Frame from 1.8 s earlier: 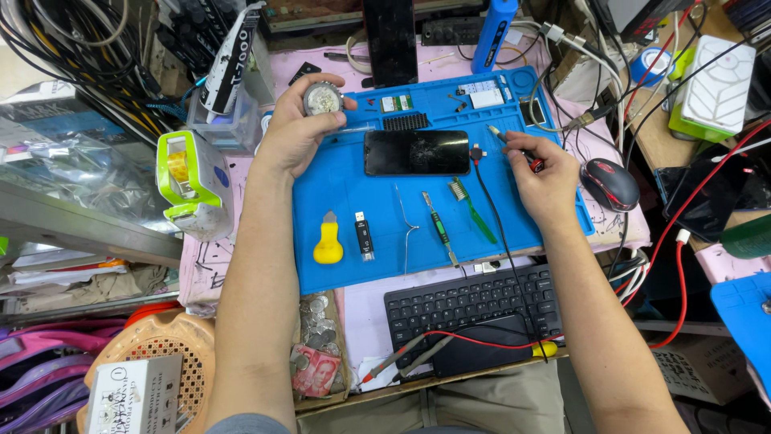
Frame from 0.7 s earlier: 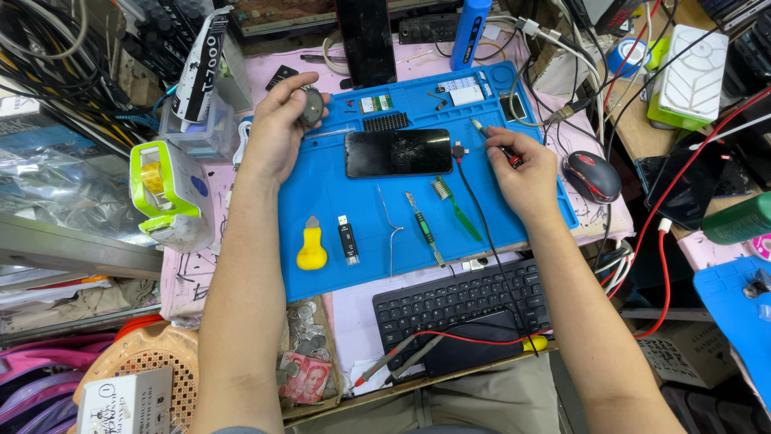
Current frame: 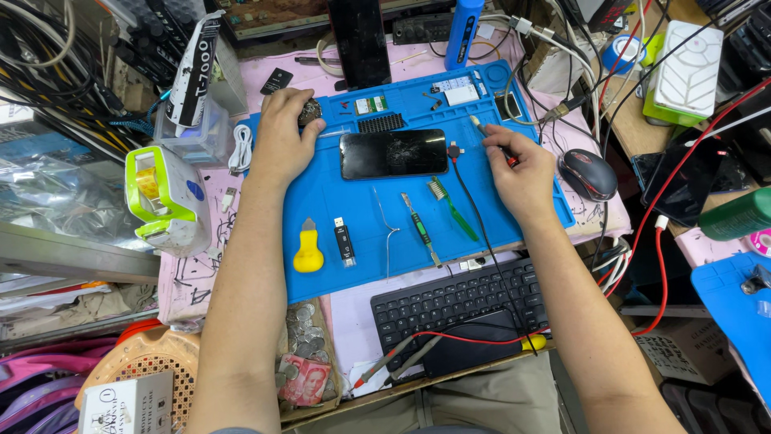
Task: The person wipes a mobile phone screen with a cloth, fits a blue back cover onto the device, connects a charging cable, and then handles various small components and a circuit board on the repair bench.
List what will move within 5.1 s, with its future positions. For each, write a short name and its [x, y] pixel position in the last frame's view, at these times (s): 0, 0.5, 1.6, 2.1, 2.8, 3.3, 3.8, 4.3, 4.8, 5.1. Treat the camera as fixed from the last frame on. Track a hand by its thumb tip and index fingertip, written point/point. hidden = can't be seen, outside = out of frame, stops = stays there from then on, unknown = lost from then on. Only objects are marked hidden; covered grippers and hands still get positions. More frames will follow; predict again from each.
soldering iron with red collar: [496, 141] [496, 142] [532, 136] stops
left hand: [322, 124]/[309, 92] [330, 128]/[323, 98] [355, 192]/[348, 137] [354, 191]/[346, 137] [355, 191]/[348, 138] [355, 190]/[348, 138] [356, 188]/[346, 132] [359, 179]/[347, 162] [361, 180]/[364, 159] [363, 172]/[367, 152]
right hand: [490, 149]/[487, 142] [487, 156]/[483, 144] [464, 150]/[461, 135] [452, 170]/[446, 139] [451, 160]/[447, 142] [456, 153]/[465, 153] [450, 158]/[448, 129] [451, 171]/[451, 159] [448, 174]/[449, 160] [466, 148]/[468, 133]

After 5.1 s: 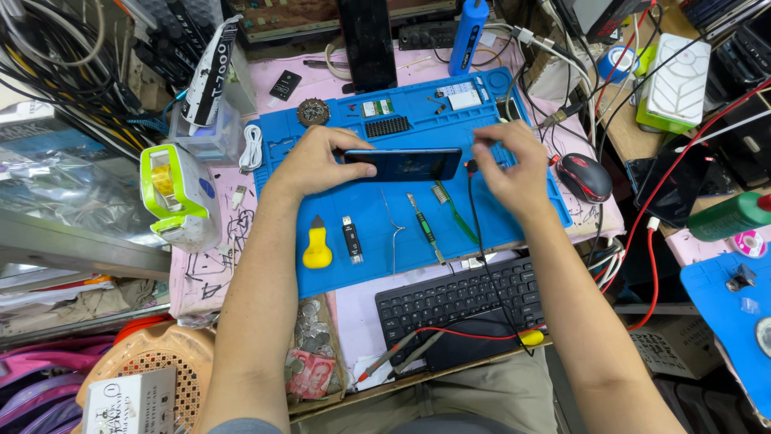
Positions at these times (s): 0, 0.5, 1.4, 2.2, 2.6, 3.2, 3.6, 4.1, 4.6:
right hand: [472, 152]/[474, 138] [461, 221]/[460, 203] [397, 272]/[396, 225] [404, 271]/[399, 226] stops

